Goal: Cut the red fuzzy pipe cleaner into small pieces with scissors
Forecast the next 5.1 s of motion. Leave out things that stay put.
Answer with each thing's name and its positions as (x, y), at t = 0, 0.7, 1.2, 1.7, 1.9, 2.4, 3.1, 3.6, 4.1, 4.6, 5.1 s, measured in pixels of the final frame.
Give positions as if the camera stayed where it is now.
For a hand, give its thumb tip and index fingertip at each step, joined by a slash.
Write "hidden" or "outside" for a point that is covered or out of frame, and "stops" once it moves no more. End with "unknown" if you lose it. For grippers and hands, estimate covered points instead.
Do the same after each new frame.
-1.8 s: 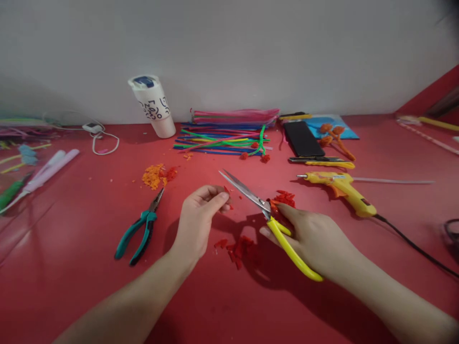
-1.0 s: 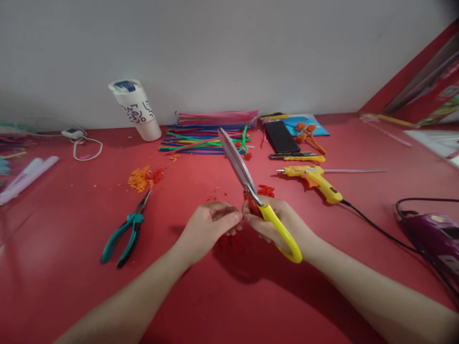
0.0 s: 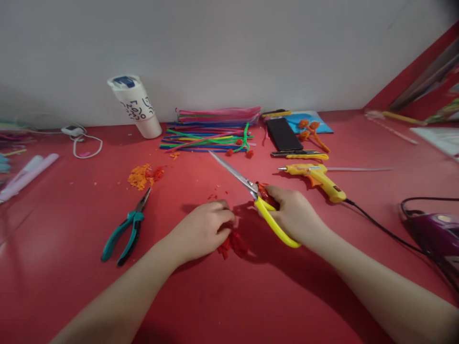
yellow and orange handled scissors: (255, 193) (252, 203) (256, 202) (250, 202) (249, 205) (247, 205) (245, 207) (245, 205) (254, 194) (259, 191) (254, 196)
small red pipe cleaner piece: hidden (240, 216) (242, 218) (209, 184) (206, 184) (204, 181) (203, 181) (203, 181) (226, 195) (234, 204) (241, 213)
left hand: (228, 227)/(236, 230) (239, 219)/(234, 209) (246, 226)/(247, 226) (213, 189)/(212, 190) (209, 188)/(210, 189) (207, 189)/(208, 190) (206, 190)/(207, 190) (206, 187)/(206, 190) (227, 200)/(228, 202) (227, 204)/(228, 215) (238, 217)/(242, 221)
right hand: (259, 206)/(267, 207) (247, 222)/(254, 225) (246, 220)/(251, 222) (251, 218)/(267, 216) (251, 218)/(265, 218) (250, 218)/(264, 216) (247, 219)/(261, 219) (246, 219)/(264, 222) (250, 210)/(257, 216) (252, 212)/(257, 214) (247, 215)/(254, 218)

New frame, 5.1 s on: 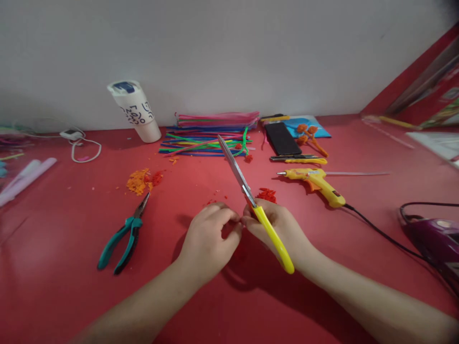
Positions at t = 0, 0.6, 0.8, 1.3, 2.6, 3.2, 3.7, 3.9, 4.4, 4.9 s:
yellow and orange handled scissors: (253, 202) (245, 210) (243, 212) (244, 211) (242, 211) (243, 211) (243, 208) (249, 202) (258, 199) (250, 206)
small red pipe cleaner piece: (240, 220) (211, 195) (206, 193) (204, 191) (201, 187) (200, 187) (201, 186) (214, 194) (243, 224) (228, 205)
left hand: (237, 224)/(241, 228) (213, 198)/(211, 198) (209, 197)/(207, 197) (207, 195)/(207, 196) (201, 195)/(202, 196) (202, 193)/(202, 194) (203, 192)/(202, 194) (217, 199)/(217, 198) (246, 229)/(247, 233) (231, 211)/(228, 211)
right hand: (246, 222)/(253, 224) (246, 227)/(257, 222) (244, 229)/(255, 221) (246, 228)/(257, 219) (243, 229)/(259, 226) (245, 227)/(261, 226) (247, 222)/(266, 226) (248, 220)/(262, 225) (246, 221)/(250, 226) (243, 229)/(262, 226)

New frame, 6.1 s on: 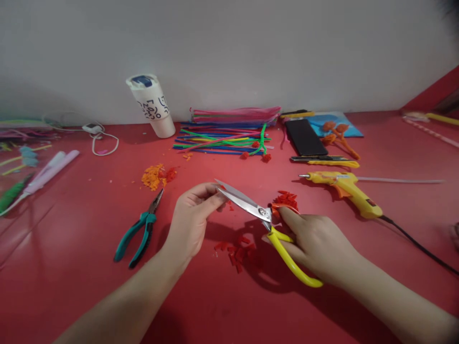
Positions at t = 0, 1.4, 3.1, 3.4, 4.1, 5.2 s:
yellow and orange handled scissors: (265, 214) (272, 210) hidden (292, 189) (286, 195) (283, 202)
small red pipe cleaner piece: (222, 189) (236, 199) (265, 228) (262, 223) (266, 230) (267, 230)
left hand: (224, 196)/(225, 194) (238, 204)/(235, 204) (264, 233)/(263, 235) (265, 231)/(259, 231) (262, 233)/(261, 236) (267, 234)/(267, 236)

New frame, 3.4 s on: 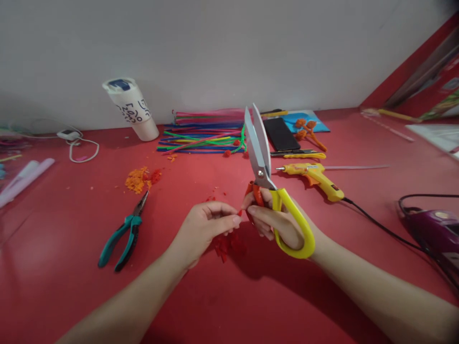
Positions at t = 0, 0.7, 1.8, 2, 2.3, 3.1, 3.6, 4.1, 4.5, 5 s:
yellow and orange handled scissors: (265, 180) (260, 186) (258, 192) (263, 187) (258, 192) (240, 208) stops
small red pipe cleaner piece: (240, 213) (244, 219) (245, 219) (235, 208) (221, 196) (194, 183) stops
left hand: (242, 219)/(238, 220) (241, 222)/(240, 225) (245, 222)/(245, 224) (240, 214)/(235, 214) (225, 202)/(221, 202) (199, 194)/(195, 197) (199, 191)/(197, 194) (199, 192)/(195, 196) (198, 190)/(194, 195) (196, 189)/(195, 195)
right hand: (250, 207)/(245, 212) (246, 212)/(253, 217) (245, 217)/(252, 220) (246, 211)/(254, 214) (252, 212)/(258, 211) (243, 227)/(256, 221) (243, 227)/(257, 219) (244, 224)/(258, 222) (243, 225)/(256, 221) (245, 220)/(261, 224)

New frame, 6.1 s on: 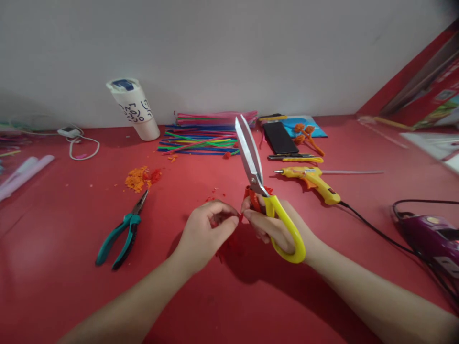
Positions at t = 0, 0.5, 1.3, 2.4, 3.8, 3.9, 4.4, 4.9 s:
yellow and orange handled scissors: (259, 187) (258, 187) (259, 190) (242, 208) (241, 209) (241, 209) (241, 208) (255, 187)
small red pipe cleaner piece: (240, 217) (242, 219) (244, 221) (202, 184) (198, 183) (198, 183) (197, 183) (226, 202)
left hand: (236, 221)/(240, 224) (244, 223)/(243, 226) (242, 227)/(244, 226) (203, 191)/(202, 189) (200, 190)/(200, 188) (200, 189)/(200, 187) (200, 189)/(201, 186) (227, 208)/(227, 211)
right hand: (245, 213)/(246, 218) (244, 212)/(248, 218) (249, 217)/(252, 220) (246, 223)/(254, 218) (243, 224)/(256, 222) (242, 224)/(256, 224) (244, 222)/(259, 225) (245, 207)/(250, 214)

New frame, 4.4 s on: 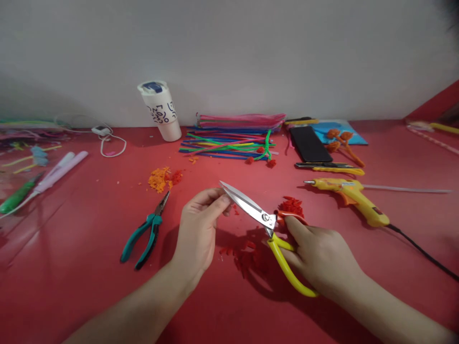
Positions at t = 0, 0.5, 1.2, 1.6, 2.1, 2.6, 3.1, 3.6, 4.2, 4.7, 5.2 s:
yellow and orange handled scissors: (269, 221) (288, 200) (303, 186) (297, 195) (284, 207) (280, 218) (282, 224) (281, 218) (270, 218) stops
small red pipe cleaner piece: (226, 191) (254, 214) hidden hidden hidden hidden hidden hidden hidden hidden hidden
small red pipe cleaner piece: hidden hidden hidden hidden (250, 236) (268, 240) (271, 242) (266, 230) (229, 195) (228, 192) (229, 191)
left hand: (229, 198)/(230, 195) (255, 221)/(255, 224) (241, 208)/(238, 214) (240, 221)/(247, 220) (249, 235)/(249, 241) (274, 247)/(267, 218) (276, 252)/(270, 243) (267, 234)/(265, 233) (234, 200)/(237, 202) stops
right hand: (272, 237)/(290, 242) (277, 221)/(280, 229) (305, 207)/(313, 212) (293, 218)/(298, 223) (285, 228)/(294, 232) (272, 244)/(271, 241) (276, 251)/(280, 250) (275, 240)/(288, 242) (276, 237)/(290, 234) stops

